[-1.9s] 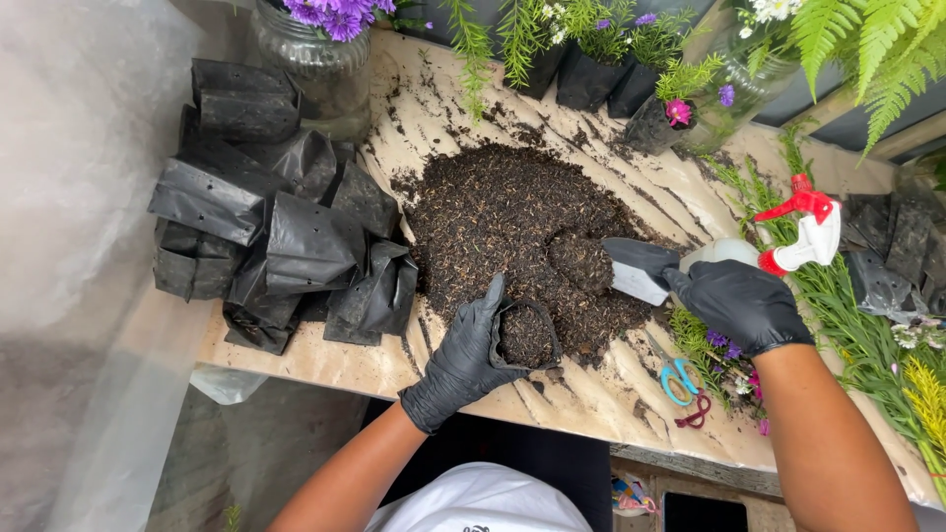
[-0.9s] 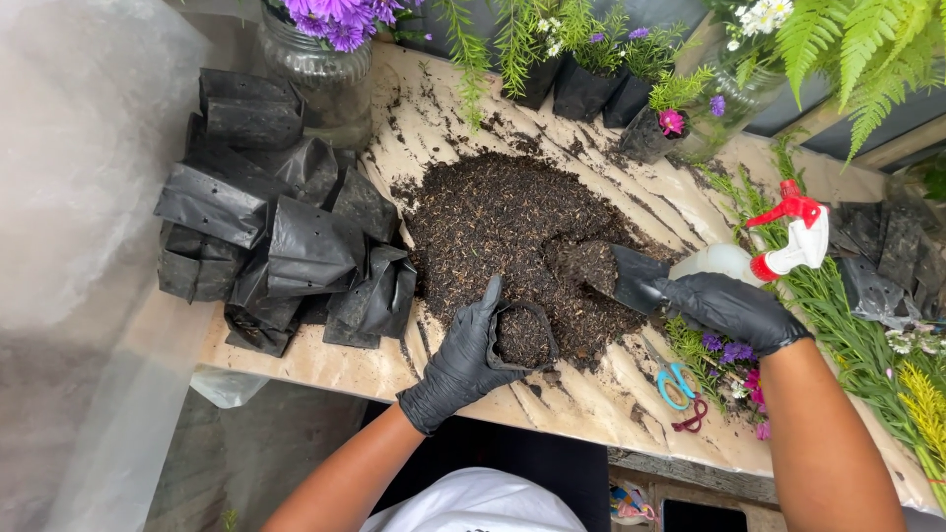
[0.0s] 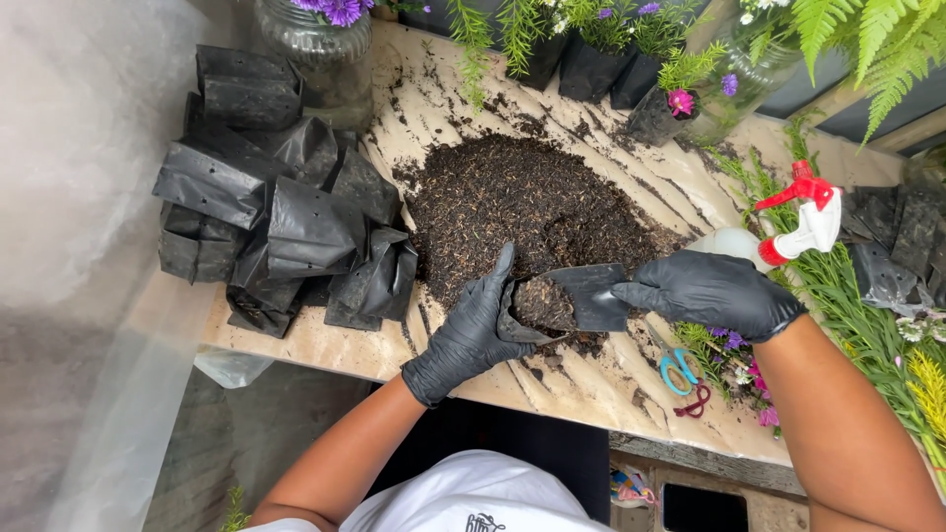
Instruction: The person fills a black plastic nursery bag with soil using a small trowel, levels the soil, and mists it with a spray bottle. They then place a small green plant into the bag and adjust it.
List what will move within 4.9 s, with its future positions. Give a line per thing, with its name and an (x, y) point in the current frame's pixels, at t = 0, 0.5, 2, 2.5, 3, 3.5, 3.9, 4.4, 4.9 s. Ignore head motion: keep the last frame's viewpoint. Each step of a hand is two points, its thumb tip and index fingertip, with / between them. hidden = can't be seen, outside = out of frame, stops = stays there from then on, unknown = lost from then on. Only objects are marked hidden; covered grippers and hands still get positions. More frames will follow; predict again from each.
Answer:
soil-filled black nursery bag: (534, 312) (529, 312) (528, 320) (527, 337) (517, 340) (508, 340) stops
small black garden trowel: (599, 297) (584, 295) (656, 283) (633, 293) stops
left hand: (544, 347)/(503, 245) (544, 350)/(503, 241) (534, 356)/(492, 255) (532, 371)/(494, 270) (520, 392)/(481, 272) (517, 386)/(479, 273) (499, 397)/(461, 277) (515, 410)/(467, 280) (508, 381)/(487, 273)
right hand: (615, 297)/(631, 308) (605, 287)/(641, 291) (670, 316)/(677, 283) (536, 366)/(548, 294) (509, 375)/(531, 306) (494, 371)/(524, 303) (508, 371)/(539, 302) (492, 374)/(538, 301) (496, 373)/(530, 291)

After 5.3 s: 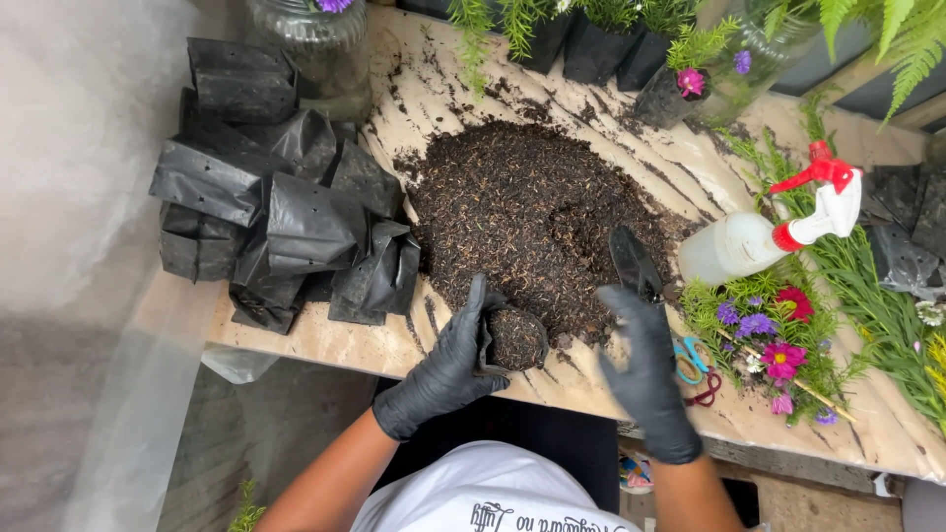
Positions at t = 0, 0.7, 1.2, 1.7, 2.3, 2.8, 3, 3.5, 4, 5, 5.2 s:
small black garden trowel: (643, 278) (701, 289) (692, 293) (665, 274) (655, 267) (604, 319) (591, 320) (576, 315) (584, 306) (680, 275) (659, 267)
left hand: (509, 386)/(477, 279) (516, 377)/(484, 283) (508, 382)/(483, 282) (510, 376)/(484, 281) (511, 369)/(477, 272) (513, 373)/(477, 272) (518, 370)/(479, 271) (515, 364)/(480, 269) (516, 371)/(479, 272) stops
right hand: (597, 359)/(608, 285) (719, 321)/(751, 315) (714, 303)/(730, 323) (680, 283)/(696, 299) (690, 296)/(680, 292) (640, 328)/(656, 328) (627, 325)/(644, 320) (602, 320)/(603, 304) (629, 310)/(652, 298) (703, 286)/(731, 297) (676, 274)/(707, 293)

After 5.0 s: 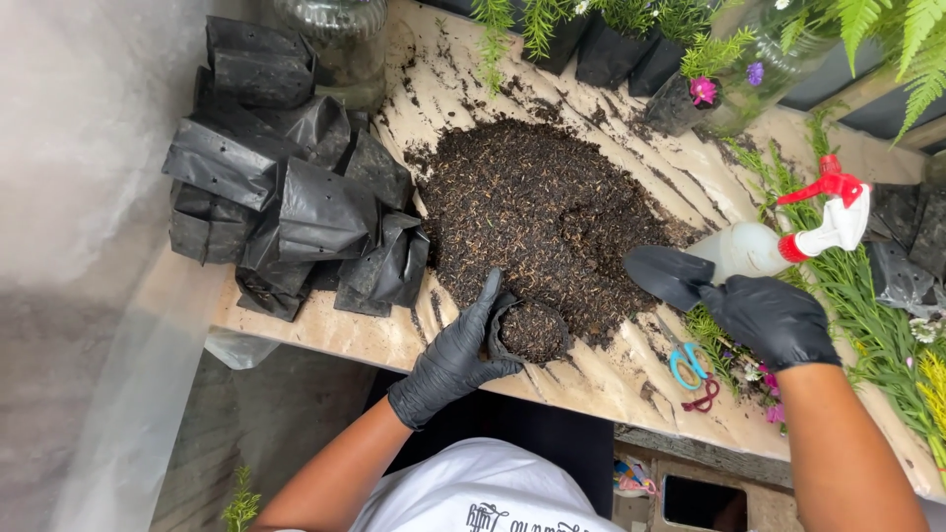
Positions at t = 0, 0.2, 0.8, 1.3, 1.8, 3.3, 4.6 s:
small black garden trowel: (683, 281) (663, 272) (648, 261) (648, 258) (640, 255) (592, 307) (591, 330)
right hand: (705, 292)/(732, 305) (679, 280)/(708, 300) (657, 265)/(683, 296) (671, 273)/(693, 275) (655, 259)/(688, 288) (632, 310)/(640, 294) (633, 338)/(638, 305)

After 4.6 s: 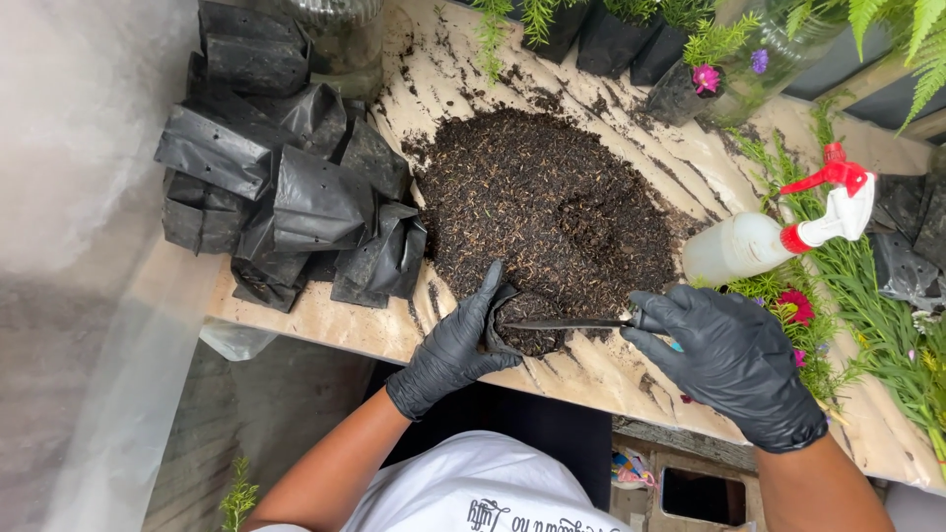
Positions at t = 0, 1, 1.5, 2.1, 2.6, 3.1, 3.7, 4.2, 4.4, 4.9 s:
small black garden trowel: (591, 324) (592, 340) (666, 262) (650, 278) stops
left hand: (522, 361)/(495, 263) (523, 362)/(493, 266) (521, 367)/(495, 265) (504, 375)/(492, 266) (477, 326)/(489, 266) (515, 386)/(476, 266) (514, 373)/(484, 251) (517, 370)/(479, 256) (521, 370)/(481, 255) (517, 362)/(481, 258)
right hand: (633, 332)/(639, 299) (637, 350)/(643, 326) (677, 303)/(688, 286) (579, 340)/(570, 293) (556, 325)/(548, 289) (563, 344)/(572, 305) (502, 374)/(556, 285) (501, 368)/(558, 278) (505, 363)/(563, 276) (499, 361)/(564, 272)

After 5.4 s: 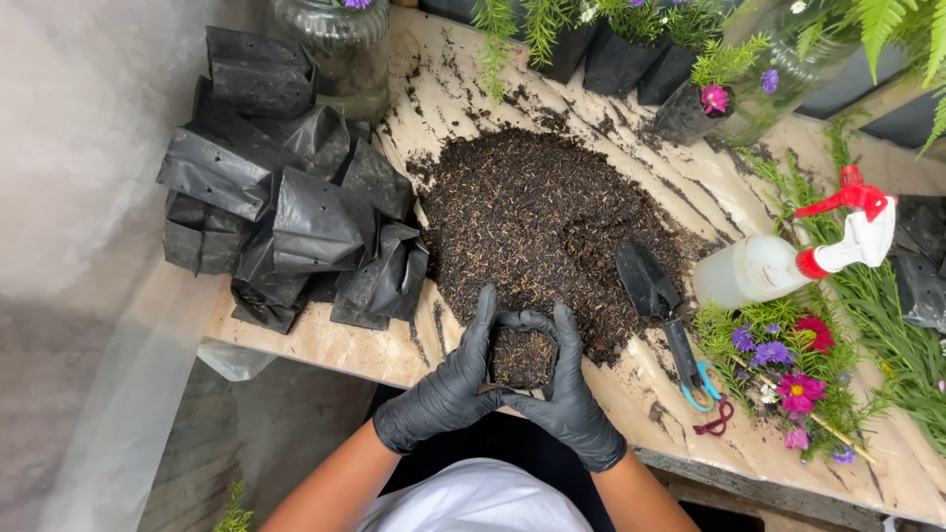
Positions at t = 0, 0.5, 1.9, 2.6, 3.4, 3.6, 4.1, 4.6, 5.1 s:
left hand: (522, 398)/(483, 297) (516, 394)/(487, 288) (494, 386)/(477, 289) (506, 389)/(484, 288) (498, 385)/(485, 291) (499, 388)/(485, 295) (482, 311)/(475, 287) (509, 390)/(499, 294) (513, 388)/(485, 290)
right hand: (503, 397)/(562, 311) (497, 389)/(552, 305) (507, 396)/(576, 306) (509, 393)/(564, 308) (498, 392)/(553, 309) (494, 391)/(548, 312) (551, 361)/(559, 305) (508, 389)/(557, 314) (504, 386)/(554, 315)

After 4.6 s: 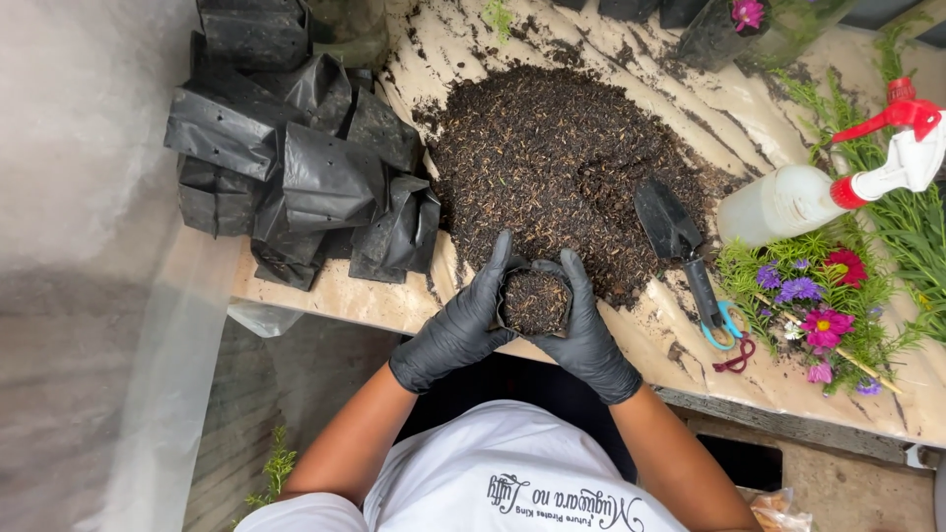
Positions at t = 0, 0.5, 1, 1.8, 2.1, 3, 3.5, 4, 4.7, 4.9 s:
small black garden trowel: (683, 244) (683, 244) (683, 244) (690, 236) (715, 236) (681, 211) (674, 212) (682, 239) (609, 292) (602, 290)
right hand: (518, 330)/(567, 251) (514, 328)/(564, 252) (512, 329)/(562, 251) (699, 274)/(719, 228) (739, 270)/(763, 257) (691, 220)/(716, 241) (702, 238)/(700, 244) (735, 274)/(706, 266) (651, 301)/(667, 304) (644, 296)/(661, 302)

